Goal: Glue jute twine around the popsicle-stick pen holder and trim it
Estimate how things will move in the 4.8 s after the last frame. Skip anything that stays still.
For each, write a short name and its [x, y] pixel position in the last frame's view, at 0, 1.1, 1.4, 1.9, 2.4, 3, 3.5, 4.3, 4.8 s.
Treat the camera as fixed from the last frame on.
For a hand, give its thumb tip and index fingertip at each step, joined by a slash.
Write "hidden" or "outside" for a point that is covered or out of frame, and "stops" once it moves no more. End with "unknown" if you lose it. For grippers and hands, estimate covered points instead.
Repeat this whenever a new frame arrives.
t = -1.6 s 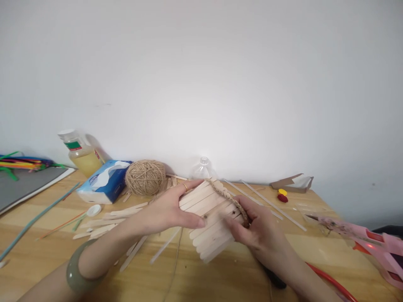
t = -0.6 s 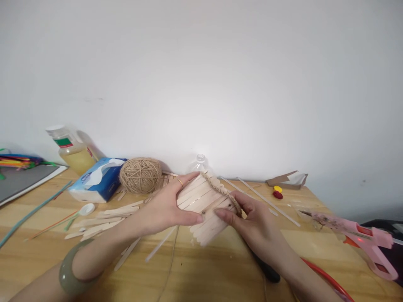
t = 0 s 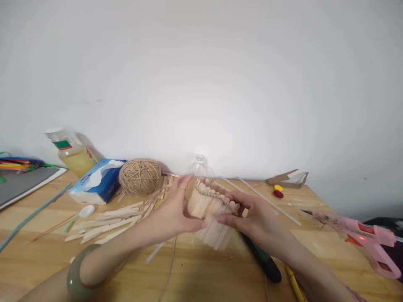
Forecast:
popsicle-stick pen holder with braided twine rim: [214, 214] [212, 244] [209, 246] [213, 239] [210, 242] [211, 246] [202, 259] [199, 255] [199, 263]
left hand: [207, 222]/[193, 172] [213, 233]/[206, 231] [213, 218]/[189, 227] [205, 204]/[209, 210] [191, 186]/[182, 207] [208, 210]/[201, 226] [209, 216]/[196, 229] [204, 212]/[190, 227] [205, 218]/[194, 232]
right hand: [216, 214]/[218, 212] [213, 208]/[211, 221] [233, 190]/[231, 177] [220, 200]/[211, 203] [216, 205]/[211, 212] [215, 216]/[209, 221] [220, 236]/[206, 235] [219, 228]/[209, 227] [215, 229]/[208, 234]

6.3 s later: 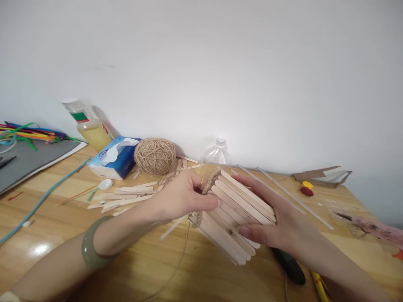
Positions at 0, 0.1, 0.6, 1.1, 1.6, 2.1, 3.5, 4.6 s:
popsicle-stick pen holder with braided twine rim: [233, 215] [233, 215] [234, 212] [238, 206] [215, 176] [222, 178] [228, 186] [232, 191]
dark green utility knife: [286, 263] [286, 263] [286, 263] [286, 263] [286, 263] [308, 173] [278, 202] [278, 204]
left hand: [221, 205]/[211, 210] [221, 205]/[212, 210] [222, 205]/[225, 206] [229, 201]/[233, 198] [212, 170]/[210, 171] [214, 188]/[217, 179] [219, 204]/[234, 186] [224, 208]/[235, 188]
right hand: [234, 222]/[232, 177] [236, 221]/[233, 176] [235, 218]/[234, 175] [236, 212]/[237, 172] [256, 211]/[271, 219] [289, 176]/[282, 164] [264, 205]/[239, 178] [261, 210]/[239, 184]

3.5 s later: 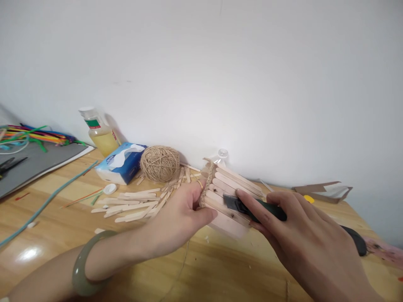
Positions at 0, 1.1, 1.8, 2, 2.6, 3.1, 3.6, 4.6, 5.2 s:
popsicle-stick pen holder with braided twine rim: [230, 197] [234, 202] [232, 216] [227, 222] [209, 258] [211, 265] [209, 258] stops
dark green utility knife: [277, 215] [277, 216] [279, 216] [276, 217] [281, 237] [285, 240] [275, 234] [272, 234] [273, 236]
left hand: [221, 214]/[236, 197] [226, 218]/[237, 199] [227, 203]/[233, 205] [221, 191]/[221, 212] [226, 216]/[201, 227] [227, 220]/[202, 232] [225, 214]/[201, 227] [224, 215]/[199, 229] [222, 216]/[197, 229]
right hand: [265, 217]/[241, 190] [261, 222]/[240, 196] [275, 221]/[257, 189] [283, 216]/[265, 207] [244, 224]/[255, 238] [242, 230]/[258, 242] [245, 221]/[254, 233] [243, 223]/[248, 231] [243, 225]/[250, 235]

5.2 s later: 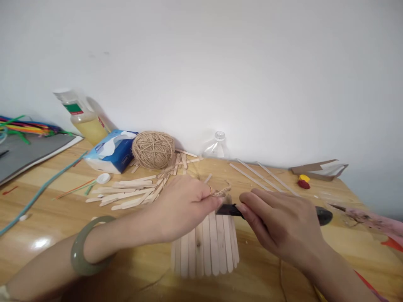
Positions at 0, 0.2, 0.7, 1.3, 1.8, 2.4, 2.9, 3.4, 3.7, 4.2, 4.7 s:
popsicle-stick pen holder with braided twine rim: [205, 239] [205, 239] [216, 202] [231, 228] [228, 207] [222, 204] [228, 205] [234, 208] stops
dark green utility knife: [272, 213] [274, 214] [300, 216] [292, 223] [307, 250] [263, 218] [278, 223] [278, 225] [280, 231] [281, 232] [281, 221]
left hand: [220, 197]/[194, 211] [222, 196]/[196, 212] [212, 169]/[198, 192] [226, 207]/[201, 236] [236, 243]/[229, 222] [208, 244]/[206, 261] [214, 229]/[234, 178] [238, 240]/[245, 189] [239, 241]/[243, 189] [236, 234]/[243, 189] [236, 236]/[245, 192]
right hand: [241, 204]/[248, 213] [239, 210]/[251, 220] [260, 208]/[266, 195] [268, 212]/[280, 224] [293, 246]/[289, 237] [253, 217]/[247, 207] [255, 213]/[244, 204] [257, 219]/[246, 210] [259, 223]/[249, 219] [259, 226]/[250, 224] [267, 216]/[254, 205]

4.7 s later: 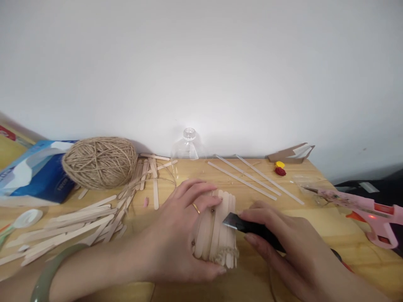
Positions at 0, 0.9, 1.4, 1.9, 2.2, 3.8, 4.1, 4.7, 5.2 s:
popsicle-stick pen holder with braided twine rim: [215, 228] [215, 227] [215, 226] [216, 227] [215, 227] [214, 228] [215, 231] [213, 226] [202, 227]
dark green utility knife: [268, 236] [274, 250] [275, 241] [282, 225] [284, 219] [274, 227] [274, 229] [260, 226] [249, 223]
left hand: [218, 264]/[224, 204] [220, 268]/[222, 203] [221, 269]/[222, 203] [223, 271]/[224, 204] [226, 276]/[223, 204] [226, 275]/[224, 204] [231, 287]/[223, 202] [236, 283]/[224, 202] [198, 232]/[205, 208]
right hand: [251, 230]/[236, 219] [253, 245]/[241, 247] [251, 237]/[235, 235] [249, 233]/[253, 243] [247, 223]/[241, 226] [248, 224]/[236, 215] [233, 228]/[221, 222] unknown

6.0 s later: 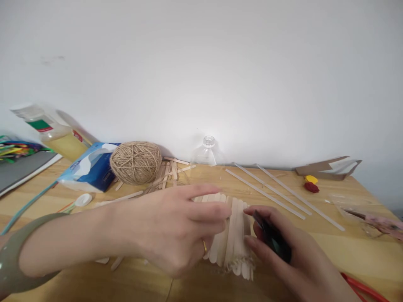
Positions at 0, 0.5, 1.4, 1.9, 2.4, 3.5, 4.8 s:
popsicle-stick pen holder with braided twine rim: [228, 234] [221, 234] [219, 231] [216, 231] [215, 229] [219, 231] [218, 224]
dark green utility knife: [275, 240] [271, 215] [288, 283] stops
left hand: [212, 239]/[196, 254] [195, 184]/[195, 199] [204, 255]/[209, 248] [201, 268]/[209, 246] [216, 272]/[211, 257] [215, 274]/[212, 259] [195, 187]/[209, 177]
right hand: [249, 230]/[244, 215] [261, 210]/[261, 192] [225, 219]/[224, 223] [226, 200]/[228, 206] [232, 231]/[236, 246] [239, 231]/[238, 243] [233, 245]/[237, 196]

